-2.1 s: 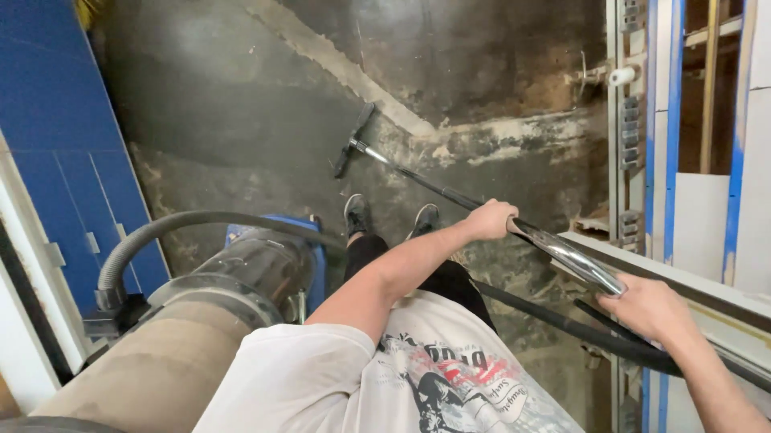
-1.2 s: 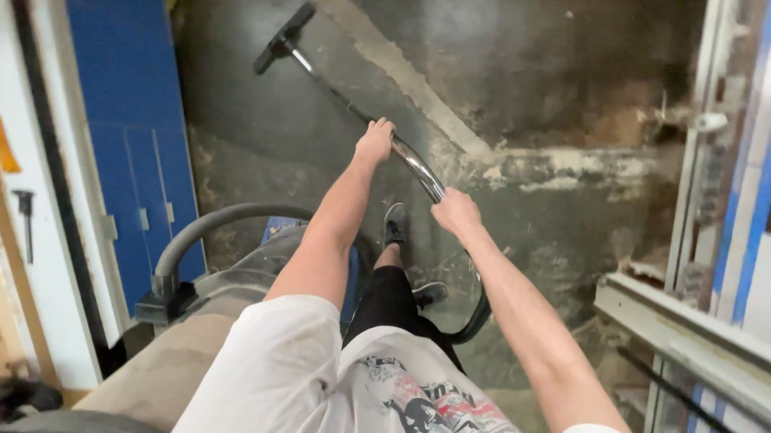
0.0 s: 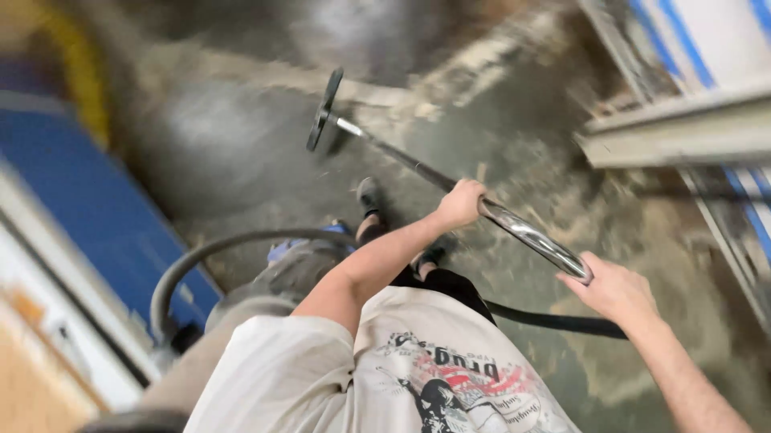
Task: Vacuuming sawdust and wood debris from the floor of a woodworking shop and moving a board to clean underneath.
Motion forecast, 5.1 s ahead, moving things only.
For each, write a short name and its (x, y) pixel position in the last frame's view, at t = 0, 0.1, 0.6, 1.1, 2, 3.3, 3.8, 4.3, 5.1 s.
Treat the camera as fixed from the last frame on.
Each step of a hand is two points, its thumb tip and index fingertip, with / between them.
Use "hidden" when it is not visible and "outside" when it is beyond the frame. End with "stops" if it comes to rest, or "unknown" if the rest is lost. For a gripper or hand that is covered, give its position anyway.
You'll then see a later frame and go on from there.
chrome vacuum wand with black floor nozzle and hose: (441, 182) (398, 161) (161, 96) (172, 88) (225, 57) (516, 229) (375, 86) (503, 223) (440, 174)
left hand: (476, 204)/(481, 205) (443, 180)/(445, 180) (209, 99)/(202, 94) (219, 95)/(216, 88) (260, 84)/(265, 71) (535, 263)/(541, 267) (389, 124)/(394, 102) (518, 261)/(517, 262) (469, 200)/(469, 201)
right hand: (558, 278)/(582, 275) (532, 242)/(543, 230) (272, 111)/(278, 104) (265, 102)/(271, 95) (306, 112)/(312, 105) (638, 389)/(637, 385) (414, 173)/(428, 168) (557, 361)/(561, 357) (508, 285)/(518, 280)

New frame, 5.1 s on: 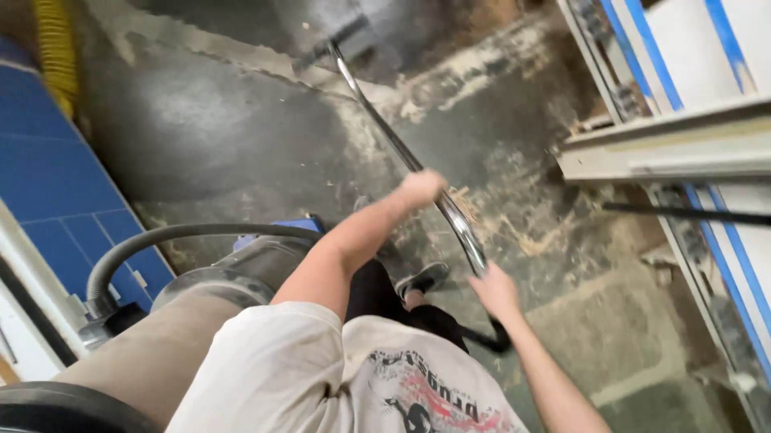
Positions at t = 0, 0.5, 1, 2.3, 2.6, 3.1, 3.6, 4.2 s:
chrome vacuum wand with black floor nozzle and hose: (410, 161) (329, 111) (456, 252) (198, 183) (235, 205) (313, 185) (425, 235) (336, 197)
left hand: (438, 191)/(439, 192) (359, 138)/(360, 137) (498, 296)/(498, 291) (247, 188)/(245, 184) (289, 200)/(283, 197) (369, 184)/(367, 179) (477, 248)/(480, 251) (382, 210)/(389, 208)
right hand: (468, 277)/(480, 274) (379, 208)/(388, 200) (561, 388)/(569, 386) (288, 195)/(294, 189) (317, 190)/(322, 185) (418, 194)/(429, 185) (562, 312)/(565, 309) (446, 253)/(457, 250)

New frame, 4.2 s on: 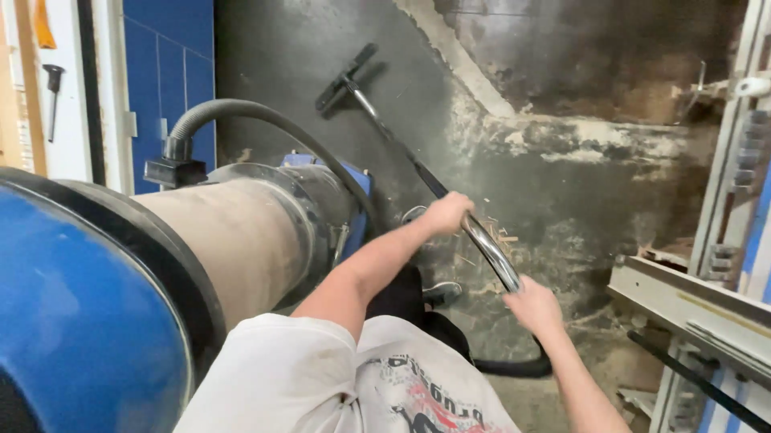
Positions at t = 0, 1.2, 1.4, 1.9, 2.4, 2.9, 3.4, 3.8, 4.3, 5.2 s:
chrome vacuum wand with black floor nozzle and hose: (431, 182) (482, 288) (503, 351) (475, 219) (488, 285) outside (508, 423) (543, 381) outside outside
panel saw sliding beam with saw head: (696, 318) (696, 318) (696, 318) (696, 318) (696, 318) (696, 318) (696, 318) (696, 318) (696, 318) outside
left hand: (459, 218)/(466, 220) (500, 324)/(499, 327) (521, 399)/(517, 401) (478, 262)/(478, 261) (484, 315)/(487, 308) outside outside (512, 379)/(516, 376) outside outside
right hand: (508, 297)/(517, 300) outside outside (488, 355)/(493, 350) (510, 430)/(508, 426) outside outside outside outside outside

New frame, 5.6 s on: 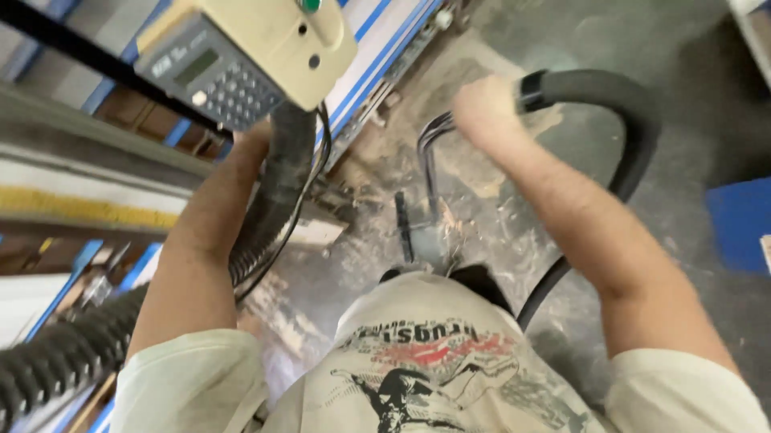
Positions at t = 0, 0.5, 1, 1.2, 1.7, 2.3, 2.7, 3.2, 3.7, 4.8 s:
chrome vacuum wand with black floor nozzle and hose: (425, 156) (421, 164) (430, 170) (419, 175) (412, 175) (383, 180) (381, 191) (419, 222) (468, 280) (389, 211)
panel saw sliding beam with saw head: (133, 186) (111, 180) (91, 173) (107, 194) (97, 202) (66, 274) (74, 341) (98, 397) (163, 408) (163, 408)
left hand: (293, 126)/(286, 126) (274, 158)/(270, 154) (262, 151)/(261, 150) (262, 150)/(259, 149) (249, 170)/(249, 178) (180, 213)/(186, 214) (103, 292)/(111, 285) (201, 394)/(208, 394) (486, 288)/(466, 254) (407, 223)/(409, 216)
right hand: (468, 105)/(470, 118) (459, 127)/(466, 145) (475, 135)/(472, 138) (471, 133)/(466, 138) (463, 127)/(464, 136) (414, 123)/(424, 126) (413, 134)/(429, 137) (483, 188)/(491, 178) (564, 328)/(601, 318) (447, 271)/(455, 270)

